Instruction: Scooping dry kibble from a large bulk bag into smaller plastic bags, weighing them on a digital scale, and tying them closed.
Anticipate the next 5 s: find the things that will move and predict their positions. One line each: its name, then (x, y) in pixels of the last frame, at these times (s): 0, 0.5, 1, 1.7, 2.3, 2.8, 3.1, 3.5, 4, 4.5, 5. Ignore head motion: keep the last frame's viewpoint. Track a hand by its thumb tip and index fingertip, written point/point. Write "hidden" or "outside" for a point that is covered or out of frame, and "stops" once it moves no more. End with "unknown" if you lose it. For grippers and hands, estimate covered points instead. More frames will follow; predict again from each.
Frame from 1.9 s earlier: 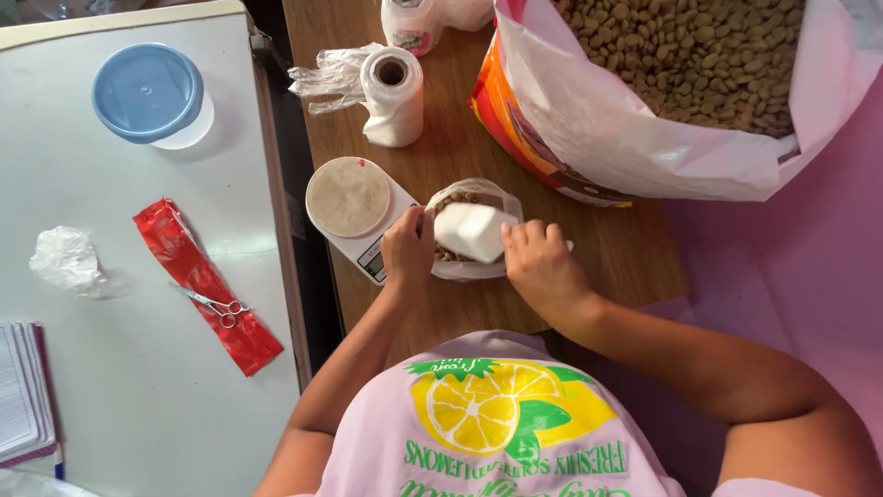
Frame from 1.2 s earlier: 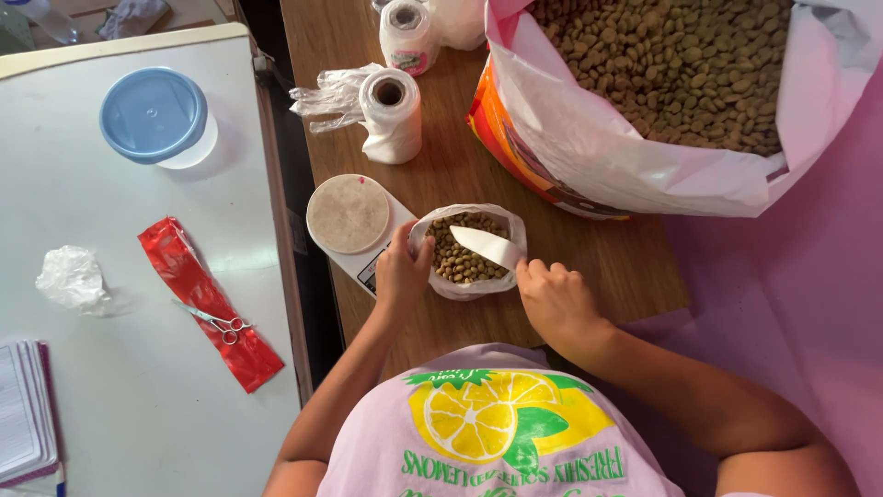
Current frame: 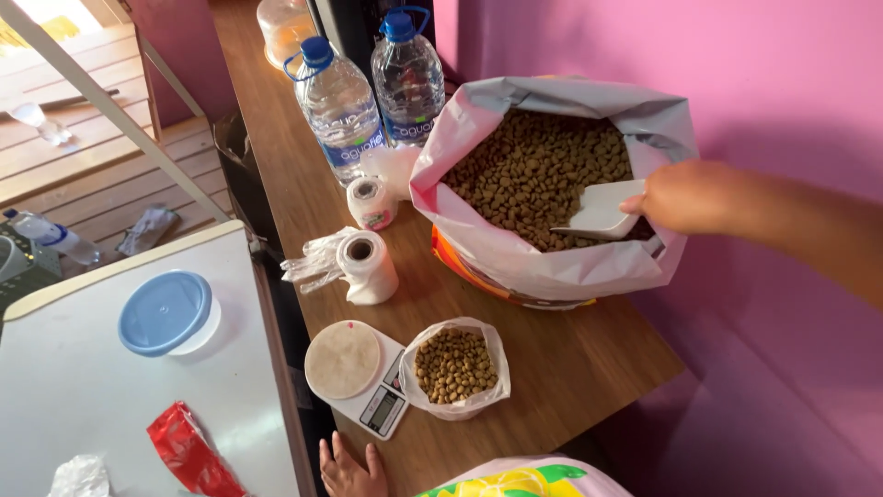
white plastic scoop: (610, 210) (576, 216) (588, 190) (611, 190) (556, 284) (517, 367) (499, 365) (483, 352) (476, 361) (661, 156) (615, 220)
right hand: (670, 195)/(622, 214) (586, 205)/(602, 230) (620, 199)/(623, 226) (659, 204)/(663, 235) (617, 294)/(639, 333) (570, 374)/(580, 397) (537, 366)/(550, 383) (515, 362)/(532, 366) (529, 365)/(529, 368) (706, 189)/(749, 161) (634, 204)/(702, 227)

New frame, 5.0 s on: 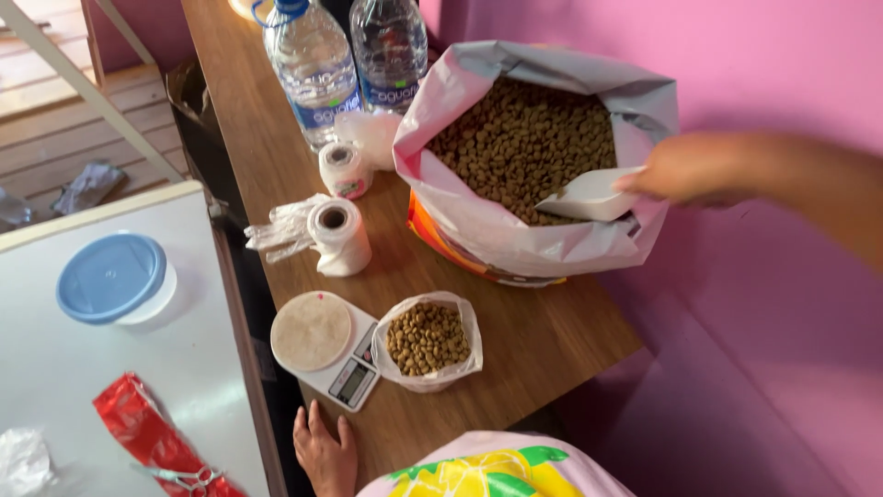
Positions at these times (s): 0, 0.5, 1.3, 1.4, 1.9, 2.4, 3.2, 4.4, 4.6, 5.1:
white plastic scoop: (595, 196) (560, 188) (548, 170) (559, 180) (586, 171) (586, 182) (491, 343) (446, 326) (456, 334) (659, 173)
right hand: (615, 181)/(676, 207) (564, 184)/(589, 217) (556, 171)/(584, 199) (578, 179)/(593, 206) (619, 181)/(645, 213) (643, 198)/(663, 240) (548, 363)/(571, 375) (497, 343)/(496, 349) (497, 358)/(518, 357) (722, 194)/(736, 205)

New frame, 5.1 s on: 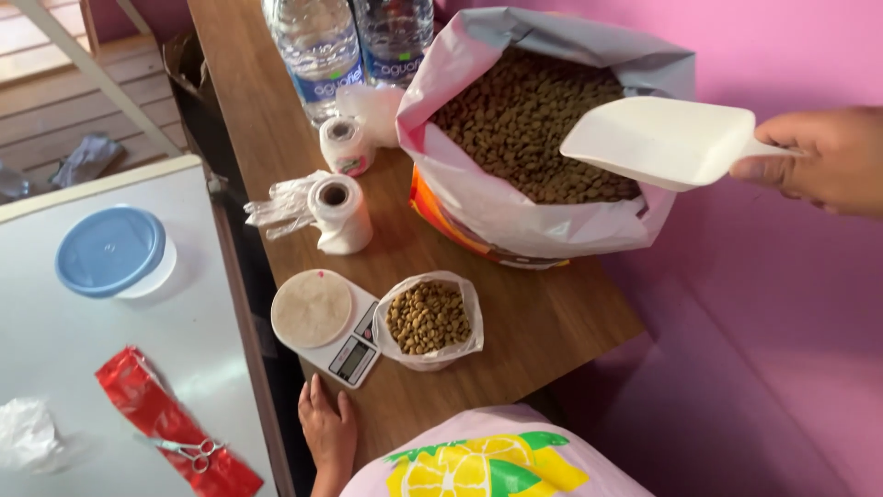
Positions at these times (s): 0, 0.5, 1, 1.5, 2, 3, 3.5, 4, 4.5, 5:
white plastic scoop: (671, 144) (616, 178) (578, 177) (584, 157) (593, 156) (618, 180) (490, 340) (462, 325) (454, 313) (449, 312)
right hand: (735, 164)/(748, 177) (641, 156)/(707, 178) (591, 174)/(614, 201) (624, 181)/(635, 213) (631, 184)/(634, 209) (725, 225)/(694, 224) (560, 358)/(570, 361) (488, 343)/(511, 341) (491, 338)/(493, 343) (486, 354)/(508, 341)

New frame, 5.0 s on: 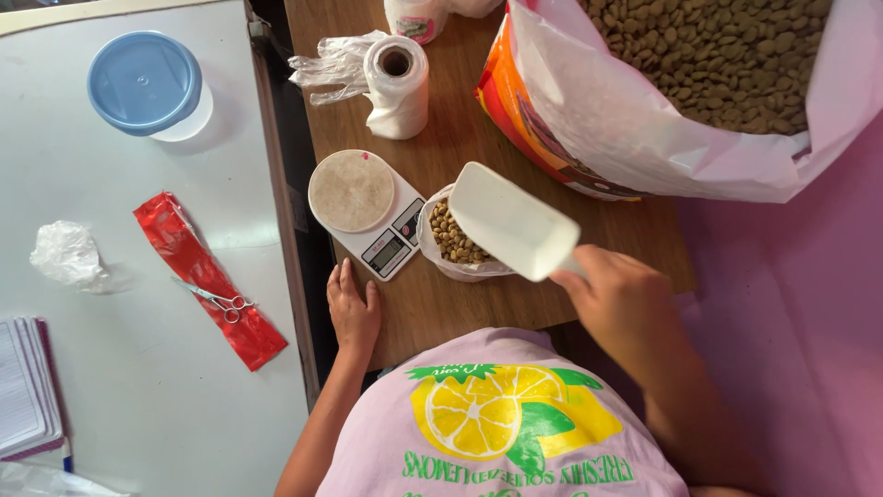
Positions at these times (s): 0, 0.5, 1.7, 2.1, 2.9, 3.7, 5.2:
white plastic scoop: (519, 225) outside (735, 59) (775, 40) (813, 51) (609, 200) (583, 267)
left hand: (370, 284)/(345, 259) (373, 285)/(348, 260) (374, 279)/(347, 254) (374, 279)/(346, 254) (377, 278)/(348, 253) (373, 284)/(348, 259) (438, 297)/(407, 260)
right hand: (551, 279)/(578, 270) outside (746, 69)/(756, 118) (796, 83)/(831, 130) (860, 100)/(849, 149) (668, 247)/(670, 248) (594, 303)/(613, 298)

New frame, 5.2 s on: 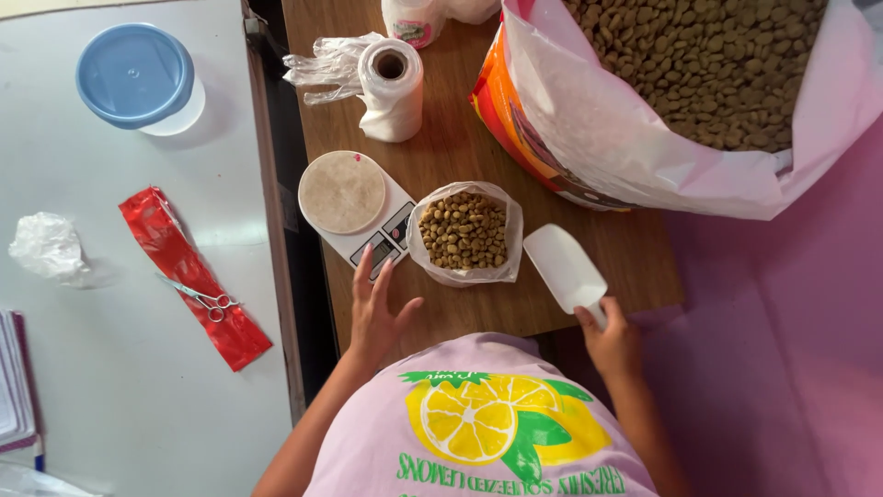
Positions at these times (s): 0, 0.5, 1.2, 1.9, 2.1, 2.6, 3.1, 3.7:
white plastic scoop: (568, 272) (553, 242) (545, 244) stops
small clear plastic bag of kibble: (465, 233) (470, 231) (382, 181) (331, 173) (332, 181) (336, 237) (423, 209) (437, 178)
white digital kitchen scale: (356, 211) (356, 211) (356, 211) (356, 211) (358, 234) (367, 286) (426, 272) (439, 251)
left hand: (422, 298)/(392, 260) (440, 245)/(443, 238) (337, 163)/(343, 161) (253, 213)/(241, 201) (279, 207)/(286, 182) (288, 269)/(304, 237) (365, 255)/(376, 224) (383, 220)/(393, 193)
right hand: (578, 308)/(597, 304) (552, 267)/(569, 254) (393, 146)/(396, 152) (417, 134)/(382, 139) (421, 168)/(389, 170) (448, 248)/(421, 253) (503, 240)/(479, 232) (495, 185)/(476, 180)

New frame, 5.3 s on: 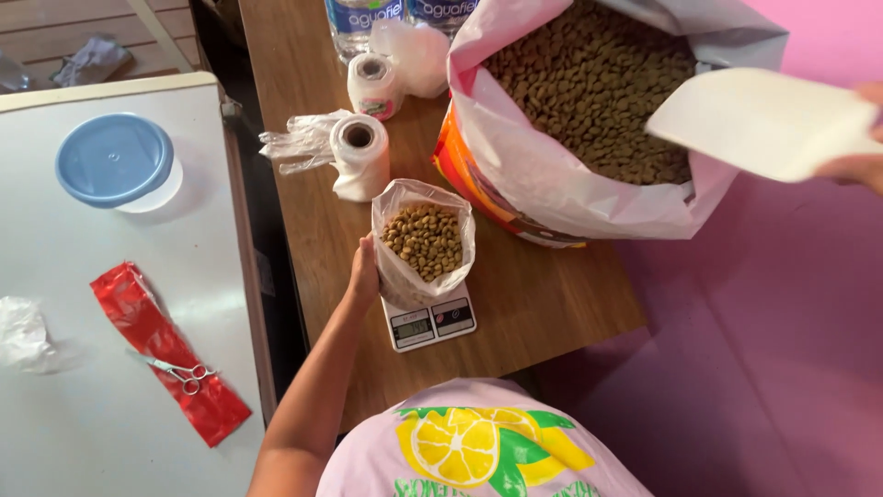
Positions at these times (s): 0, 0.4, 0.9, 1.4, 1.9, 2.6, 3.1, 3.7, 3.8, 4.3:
white plastic scoop: (773, 124) (660, 142) (627, 133) (685, 107) (695, 117) (539, 235) (491, 238) (465, 231) (465, 230) (515, 233)
left hand: (365, 242)/(397, 225) (358, 252)/(392, 217) (336, 278)/(347, 255) (325, 292)/(303, 273) (331, 290)/(305, 269) (331, 292)/(305, 271) stops
right hand: (816, 171)/(826, 119) (674, 163)/(755, 186) (630, 141)/(669, 185) (715, 127)/(741, 189) (736, 148)/(767, 205) (593, 265)/(616, 289) (526, 268)/(555, 261) (520, 252)/(527, 258) (524, 254)/(530, 259) (556, 289)/(604, 272)

